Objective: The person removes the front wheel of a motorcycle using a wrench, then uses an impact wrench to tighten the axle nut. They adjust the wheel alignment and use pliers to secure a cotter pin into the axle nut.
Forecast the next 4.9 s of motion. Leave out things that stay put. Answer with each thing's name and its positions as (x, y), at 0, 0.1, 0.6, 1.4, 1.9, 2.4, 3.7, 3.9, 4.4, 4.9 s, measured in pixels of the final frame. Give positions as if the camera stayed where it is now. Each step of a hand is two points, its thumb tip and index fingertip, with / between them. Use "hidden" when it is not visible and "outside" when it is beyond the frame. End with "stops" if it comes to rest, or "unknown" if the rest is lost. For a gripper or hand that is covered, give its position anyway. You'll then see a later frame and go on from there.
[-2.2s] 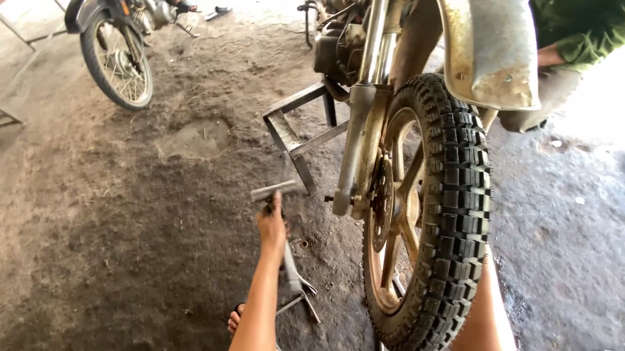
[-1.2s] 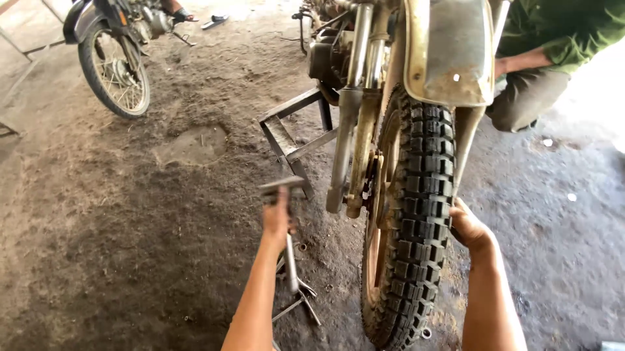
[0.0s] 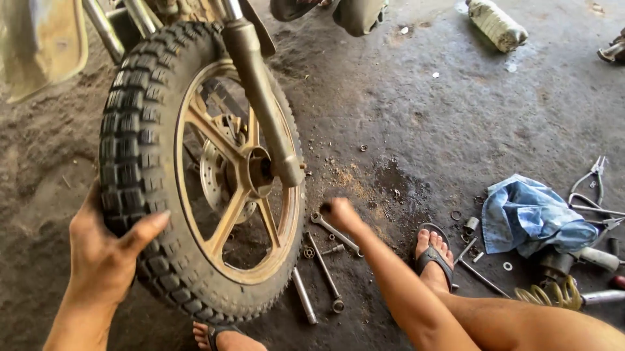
small axle nut: hidden hidden (323, 182) (306, 164) (305, 165) (304, 165) (304, 160) stops
right hand: (318, 212)/(323, 210) (326, 228)/(324, 223) (317, 189)/(317, 183) (306, 163)/(308, 157) (304, 163)/(308, 160) (302, 166)/(307, 160) (304, 164)/(303, 156) (304, 159)/(309, 161) (304, 158)/(308, 168) (304, 153)/(310, 172)

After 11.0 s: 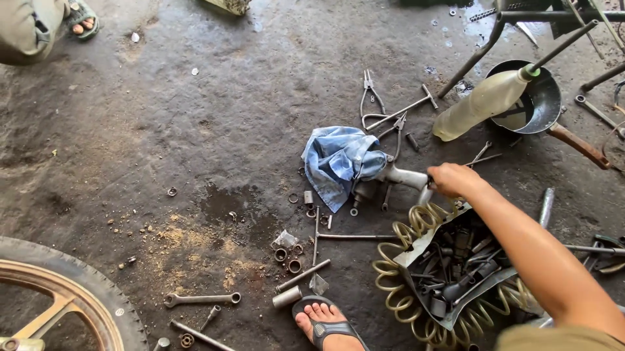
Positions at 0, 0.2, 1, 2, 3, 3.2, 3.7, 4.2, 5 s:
pneumatic impact wrench with coiled hose: (389, 176) (379, 178) (375, 168) (370, 168) (371, 192) (369, 201) (282, 278) (258, 295) (114, 329)
short steel socket: hidden hidden hidden (299, 276) (266, 298) (250, 291) (205, 308) (166, 342) (59, 346)
right hand: (430, 186)/(436, 179) (414, 202)/(423, 197) (413, 196)/(413, 183) (393, 176)/(407, 178) (370, 194)/(364, 198) (367, 207)/(371, 219) (300, 302)/(294, 281) (280, 311)/(276, 300) (178, 317)/(180, 309)

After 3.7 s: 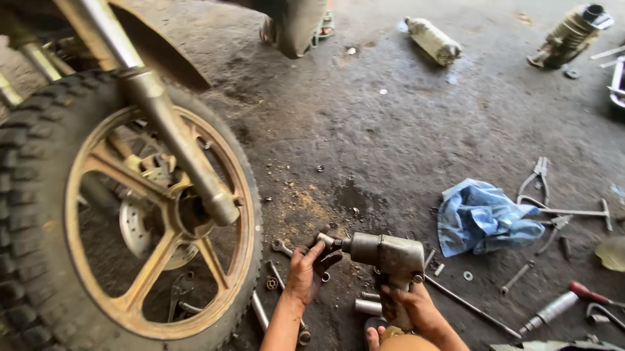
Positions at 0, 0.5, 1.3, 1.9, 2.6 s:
pneumatic impact wrench with coiled hose: (395, 259) (376, 256) (327, 197) (308, 177) (311, 168)
short steel socket: (326, 241) (292, 244) (251, 196) (243, 184) (256, 168)
left hand: (320, 242)/(326, 230) (296, 244)/(301, 241) (252, 198)/(262, 187) (275, 226)/(279, 221) (200, 284)/(185, 275)
right hand: (388, 291)/(388, 273) (368, 287)/(365, 277) (317, 230)/(316, 228) (303, 211)/(304, 204) (304, 195)/(306, 194)

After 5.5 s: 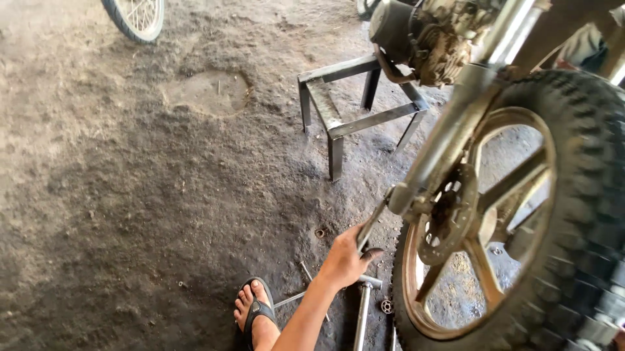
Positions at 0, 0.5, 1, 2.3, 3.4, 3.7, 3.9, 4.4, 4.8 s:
short steel socket: hidden (573, 269) (574, 270) (564, 271) (563, 267) (561, 266) (565, 267) (560, 265) (568, 267)
steel wrench: (370, 225) (384, 214) hidden hidden hidden hidden hidden hidden hidden
left hand: (380, 251)/(370, 225) (389, 232)/(387, 229) (377, 219)/(382, 223) (367, 218)/(363, 228) (369, 221)/(367, 230) (364, 216)/(356, 224) (368, 214)/(371, 224) (368, 217)/(371, 224) (366, 216)/(366, 225)

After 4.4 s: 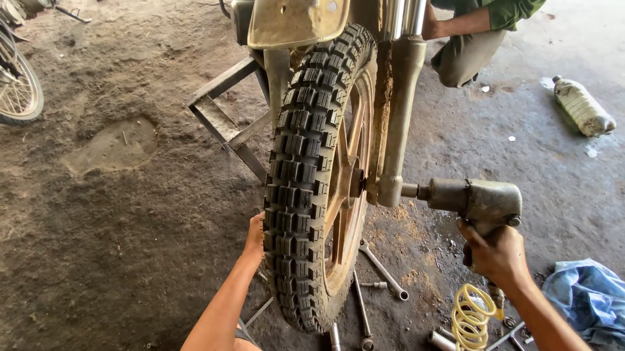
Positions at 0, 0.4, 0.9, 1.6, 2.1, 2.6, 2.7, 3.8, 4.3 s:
motorcycle front wheel with knobby tire: (318, 179) (318, 179) (318, 179) (318, 179) (318, 179) (392, 167) (366, 165) (379, 198) (335, 174)
motorcycle front fork with fender: (400, 111) (400, 111) (400, 111) (400, 111) (400, 111) (400, 111) (400, 111) (426, 117) (430, 113)
pneumatic impact wrench with coiled hose: (485, 202) (487, 201) (487, 196) (496, 216) (573, 303) hidden hidden (565, 327) (565, 327)
short steel socket: (409, 190) (411, 190) (410, 185) (416, 185) (507, 274) hidden hidden hidden (507, 295)
left hand: (273, 212)/(278, 218) (273, 213)/(275, 221) (275, 210)/(276, 218) (265, 211)/(274, 213) (263, 185)/(274, 183) (389, 256)/(367, 204) (373, 315)/(355, 252) (370, 132)/(359, 130) (298, 317)/(303, 300)
right hand: (463, 227)/(475, 243) (456, 229)/(473, 244) (465, 221)/(474, 238) (467, 234)/(473, 243) (451, 308)/(449, 319) (280, 277)/(281, 287) (352, 240)/(354, 245) (412, 134)/(419, 126) (412, 135)/(422, 124)

